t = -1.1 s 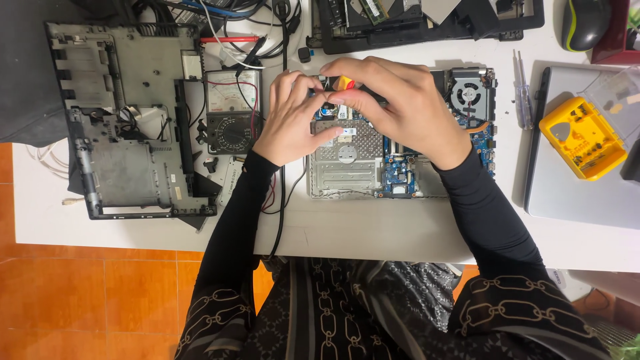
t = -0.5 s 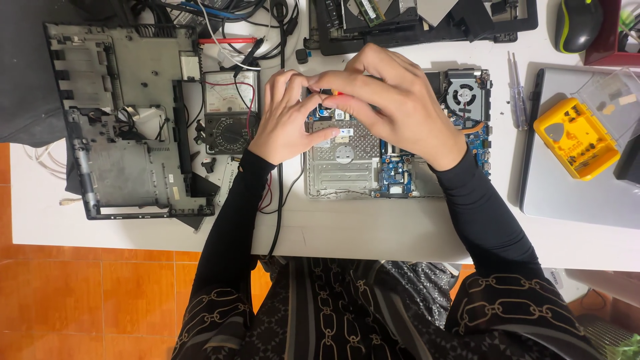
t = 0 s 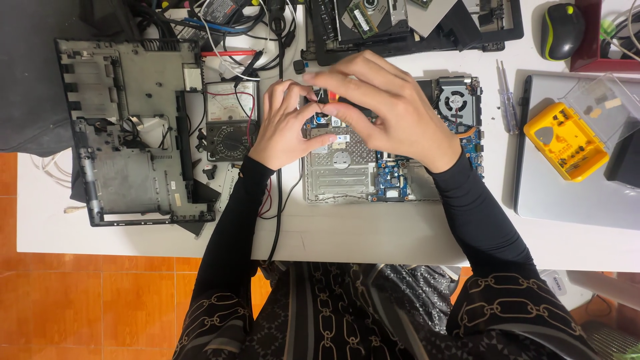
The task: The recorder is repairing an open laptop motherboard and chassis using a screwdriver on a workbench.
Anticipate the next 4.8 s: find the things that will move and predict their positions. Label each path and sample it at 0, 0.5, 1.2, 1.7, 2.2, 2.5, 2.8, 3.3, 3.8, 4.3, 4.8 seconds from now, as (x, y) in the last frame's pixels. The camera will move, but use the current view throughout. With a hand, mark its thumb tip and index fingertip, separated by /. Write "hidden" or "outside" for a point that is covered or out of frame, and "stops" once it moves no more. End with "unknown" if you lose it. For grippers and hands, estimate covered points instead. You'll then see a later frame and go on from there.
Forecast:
right hand: (327, 107)/(313, 76) (337, 101)/(317, 75) (332, 105)/(315, 74) (328, 111)/(318, 87) (325, 111)/(316, 82) (320, 116)/(310, 84) (324, 110)/(316, 85) (319, 113)/(315, 78) (334, 103)/(316, 91) (326, 104)/(328, 83) (326, 107)/(331, 85)

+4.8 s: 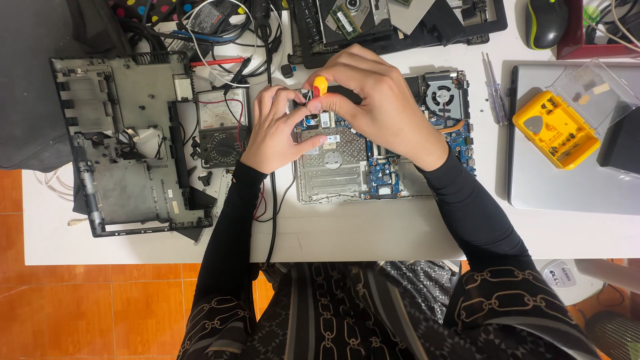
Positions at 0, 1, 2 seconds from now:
yellow and red screwdriver: (319, 88) (459, 48) (535, 112)
right hand: (313, 106)/(317, 84) (483, 24)/(458, 34) (558, 87)/(533, 94)

